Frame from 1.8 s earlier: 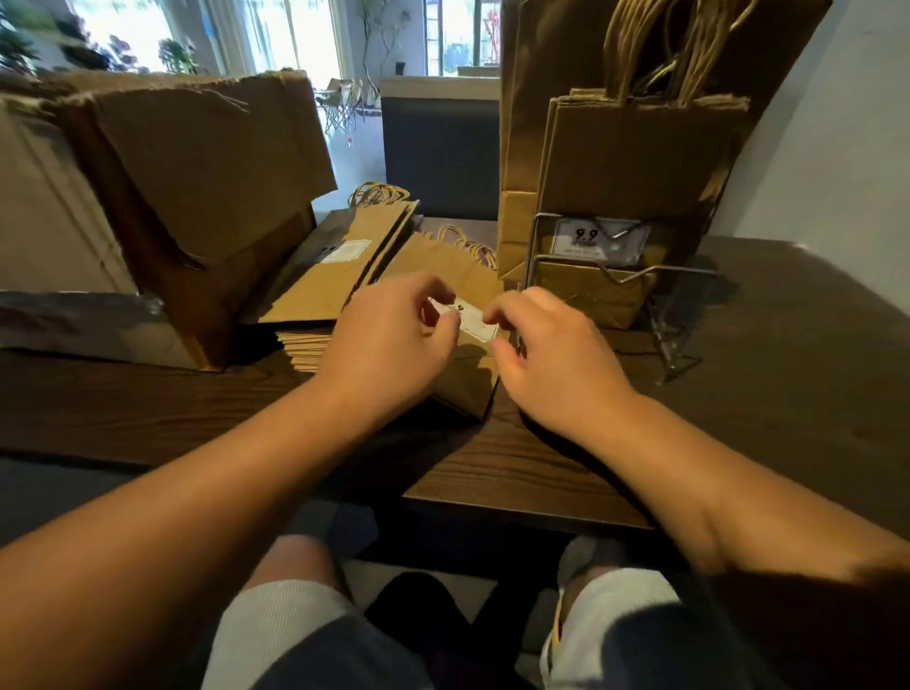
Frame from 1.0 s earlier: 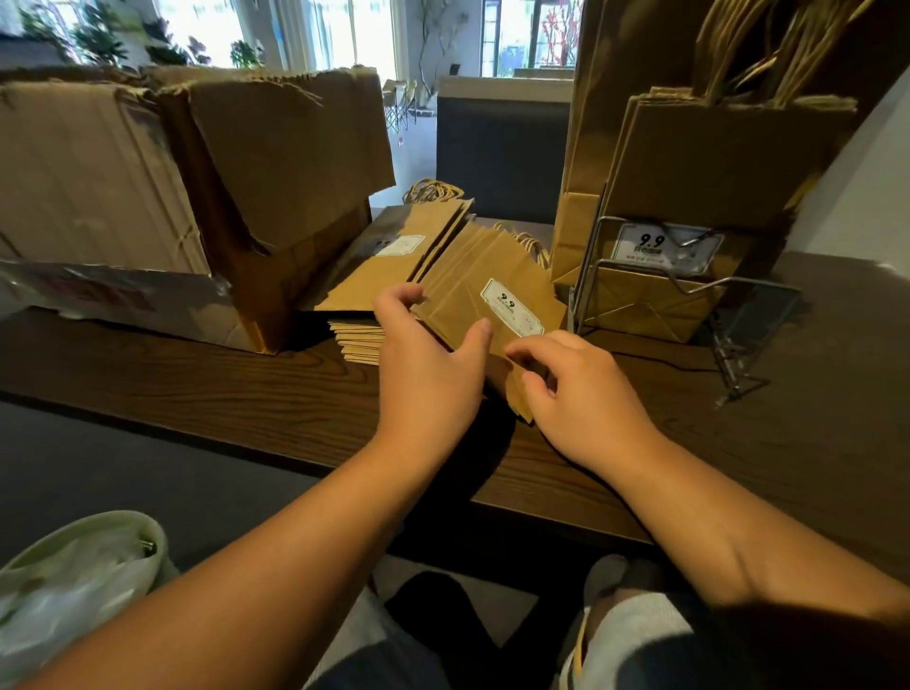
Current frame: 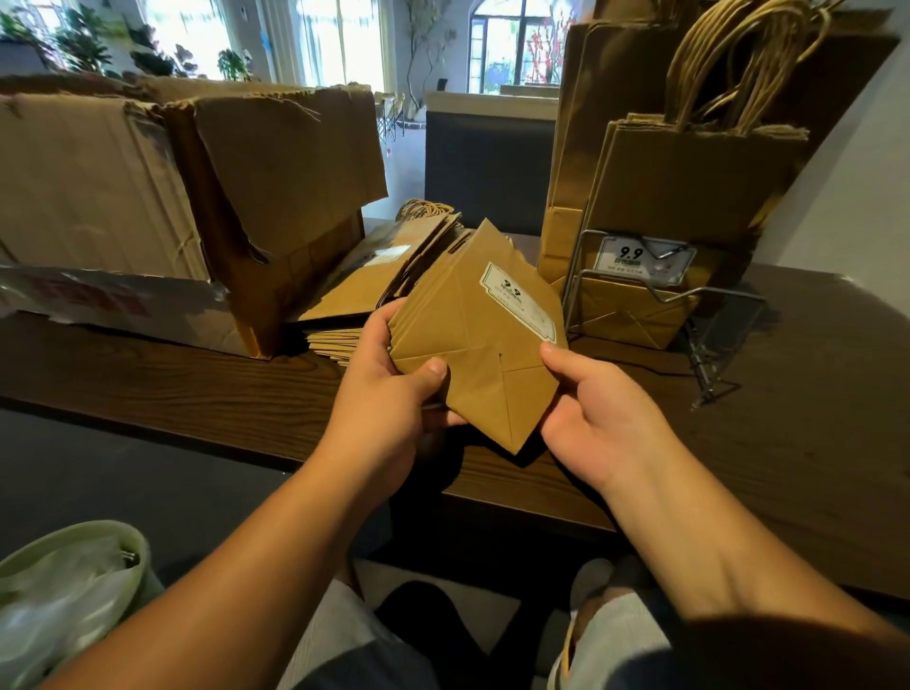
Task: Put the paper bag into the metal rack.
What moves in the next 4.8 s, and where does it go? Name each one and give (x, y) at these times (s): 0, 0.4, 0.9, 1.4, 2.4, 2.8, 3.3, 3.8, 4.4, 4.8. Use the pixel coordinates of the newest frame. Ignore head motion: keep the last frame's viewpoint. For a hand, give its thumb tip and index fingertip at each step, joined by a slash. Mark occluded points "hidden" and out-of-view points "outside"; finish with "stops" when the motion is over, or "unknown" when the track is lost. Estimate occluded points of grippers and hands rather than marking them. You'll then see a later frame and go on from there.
bunch of brown paper bags: (481, 313) (497, 220) (575, 249) (856, 38) (774, 107) (747, 143) (701, 186) (670, 224) (686, 222) (686, 222)
left hand: (440, 359)/(427, 297) (429, 363)/(402, 301) (496, 377)/(501, 325) (585, 236)/(576, 225) (581, 222)/(600, 260) (580, 246)/(594, 258) (564, 249)/(591, 276) (568, 251)/(578, 247) (438, 269)/(433, 219) (383, 323)/(368, 271)
right hand: (534, 350)/(520, 340) (521, 322)/(520, 271) (580, 358)/(592, 311) (794, 188)/(860, 112) (729, 215)/(751, 194) (735, 242)/(740, 236) (740, 237)/(733, 238) (751, 241)/(733, 250) (572, 248)/(564, 242) (420, 277)/(412, 264)

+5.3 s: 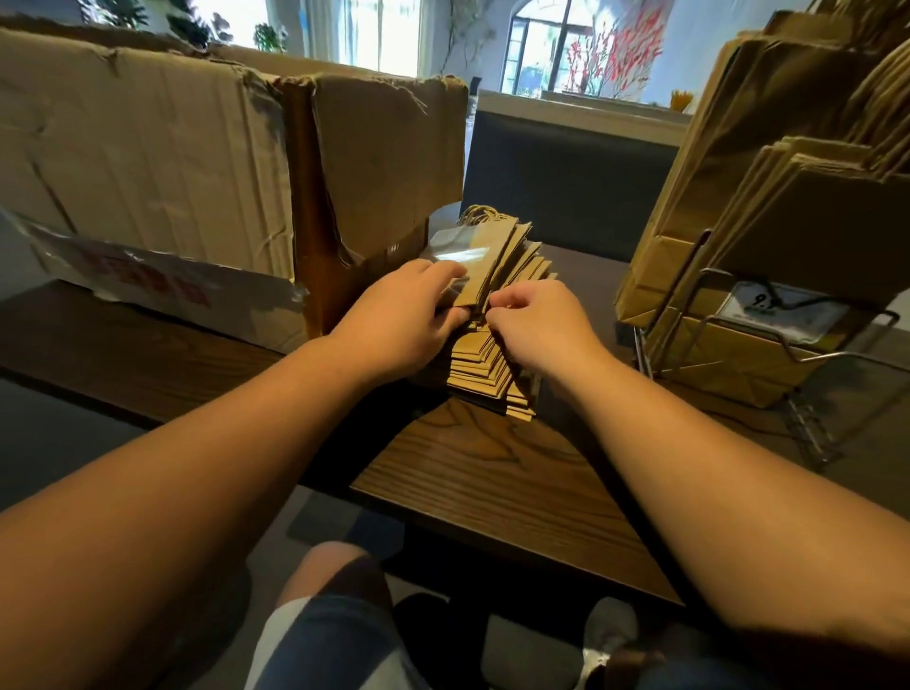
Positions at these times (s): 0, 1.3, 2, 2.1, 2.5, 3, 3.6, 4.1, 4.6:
bunch of brown paper bags: (469, 262) (490, 251) (567, 206) (587, 251) (604, 286) outside outside outside outside
left hand: (467, 307)/(469, 256) (473, 306)/(506, 242) (505, 292)/(515, 261) (533, 328)/(546, 304) (586, 403)/(597, 336) (771, 246)/(750, 219) (704, 288)/(705, 284) (703, 298)/(704, 294) (711, 287)/(716, 310)
right hand: (490, 303)/(482, 290) (500, 222)/(483, 265) (599, 297)/(613, 276) (614, 331)/(630, 303) (628, 384)/(634, 345) (879, 268)/outside outside outside outside

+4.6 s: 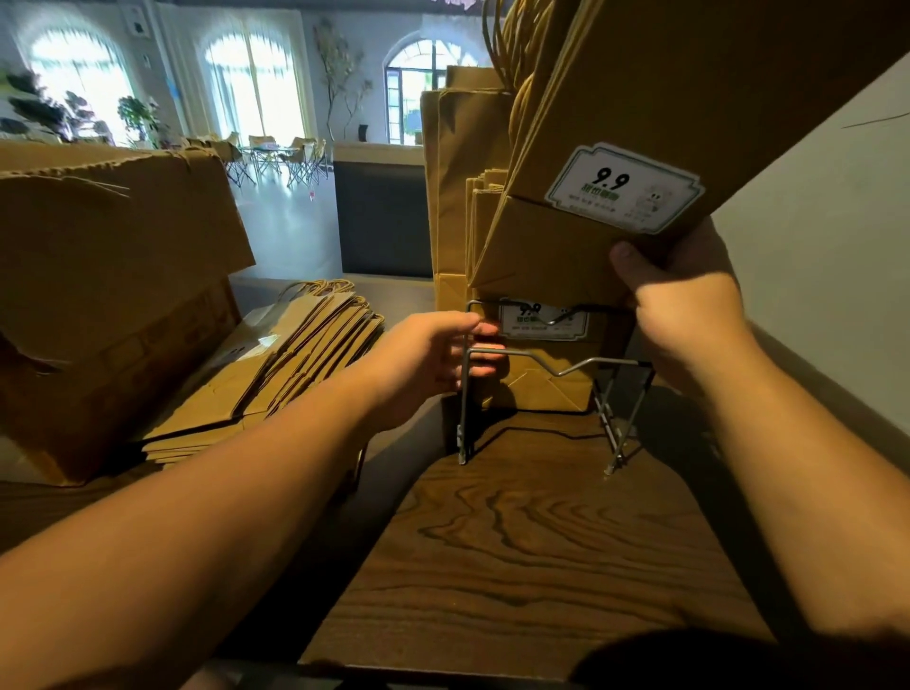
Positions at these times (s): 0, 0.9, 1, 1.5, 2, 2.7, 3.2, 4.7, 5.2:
bunch of brown paper bags: (647, 128) (624, 165) (619, 165) (621, 170) (618, 174) (602, 234) (571, 282) (562, 285) (562, 285)
left hand: (475, 320)/(497, 337) (483, 314)/(488, 331) (488, 320)/(486, 324) (488, 325)/(488, 323) (491, 331)/(486, 316) (476, 301)/(484, 304) (478, 320)/(496, 327) (349, 366)/(336, 299) (249, 399)/(227, 349)
right hand: (614, 241)/(641, 184) (623, 258)/(630, 209) (622, 259)/(631, 210) (627, 263)/(637, 216) (625, 262)/(625, 235) (617, 287)/(620, 322) (607, 292)/(609, 267) (576, 300)/(654, 239) (312, 381)/(326, 335)

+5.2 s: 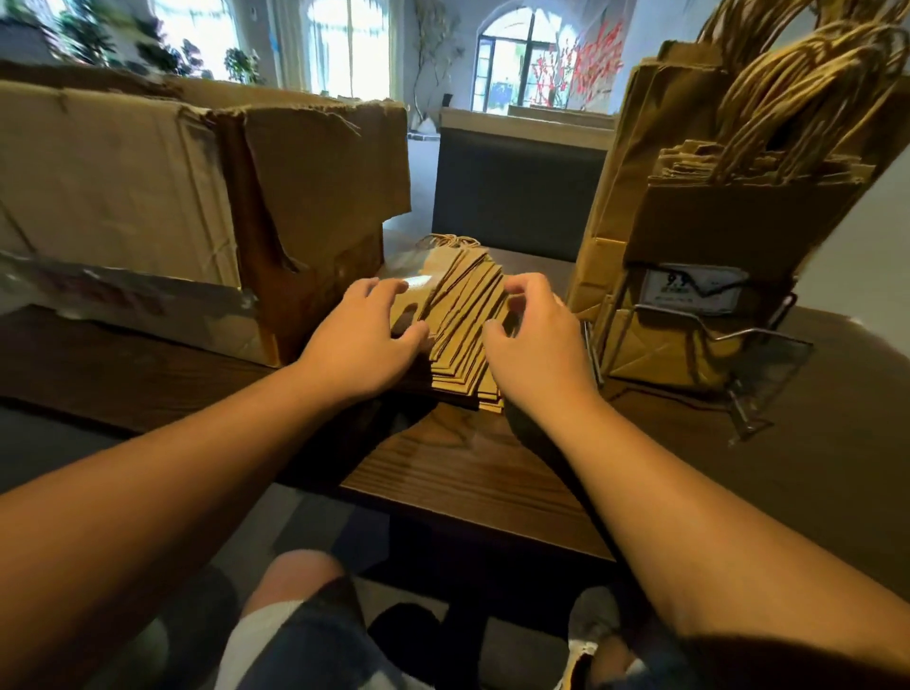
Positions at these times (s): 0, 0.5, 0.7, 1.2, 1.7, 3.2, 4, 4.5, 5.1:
bunch of brown paper bags: (427, 292) (425, 285) (425, 285) (416, 272) (419, 262) (560, 266) (713, 145) (810, 140) (733, 237)
left hand: (430, 321)/(407, 278) (449, 308)/(412, 287) (460, 309)/(420, 290) (428, 299)/(411, 267) (398, 287)/(398, 261) (529, 354)/(515, 288) (654, 267)/(635, 209) (709, 241)/(705, 179) (669, 279)/(663, 249)
right hand: (488, 313)/(502, 276) (466, 286)/(464, 281) (462, 283)/(470, 282) (445, 271)/(450, 267) (419, 274)/(427, 269) (605, 367)/(612, 319) (726, 276)/(769, 208) (785, 250)/(861, 175) (748, 308)/(747, 313)

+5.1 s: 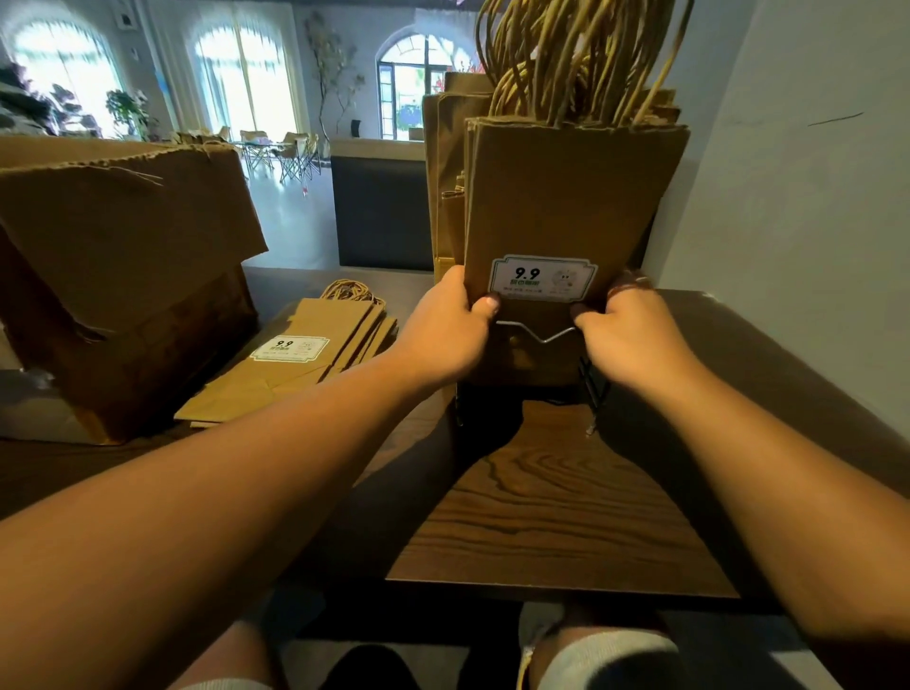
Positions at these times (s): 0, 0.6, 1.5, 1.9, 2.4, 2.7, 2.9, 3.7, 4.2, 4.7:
bunch of brown paper bags: (557, 242) (563, 280) stops
bunch of brown paper bags: (284, 359) (284, 359) (284, 359) (284, 359) (279, 364) (287, 353) (291, 351) (270, 286) (470, 345) (616, 172)
left hand: (495, 290)/(491, 262) (488, 294)/(494, 266) (387, 354)/(381, 309) (318, 402)/(294, 365) (315, 417)/(300, 355) (297, 400)/(293, 347) (300, 404)/(305, 350) (247, 355)/(219, 313) (422, 445)/(405, 368) (484, 303)/(460, 259)
right hand: (572, 307)/(575, 310) (579, 306)/(581, 301) (409, 400)/(408, 360) (352, 377)/(347, 357) (353, 373)/(353, 357) (346, 374)/(349, 355) (325, 373)/(310, 376) (344, 394)/(328, 372) (478, 449)/(478, 428) (597, 292)/(623, 226)

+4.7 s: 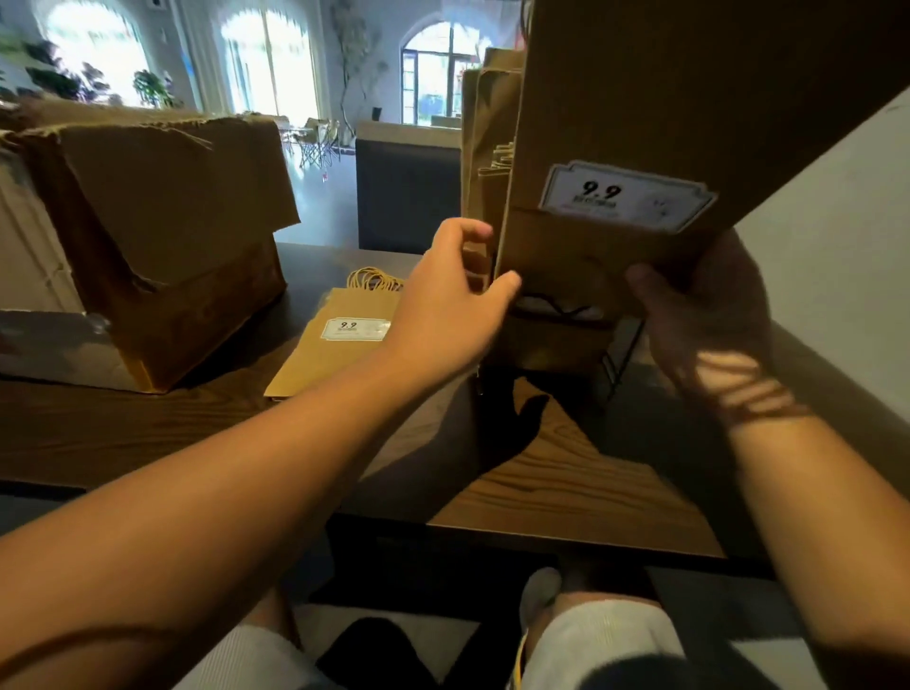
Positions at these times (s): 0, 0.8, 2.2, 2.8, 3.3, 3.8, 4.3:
bunch of brown paper bags: (654, 142) (640, 158) (592, 206) (607, 237) (591, 264) (576, 278) (581, 280)
left hand: (517, 270)/(496, 226) (519, 288)/(528, 298) (506, 279)/(494, 334) (515, 299)/(506, 325) (514, 325)/(503, 279) (505, 277)/(491, 283) (455, 333)/(443, 287)
right hand: (626, 262)/(656, 199) (610, 267)/(617, 212) (604, 280)/(617, 258) (600, 285)/(634, 264) (603, 290)/(615, 323) (619, 290)/(637, 246) (536, 349)/(561, 322)

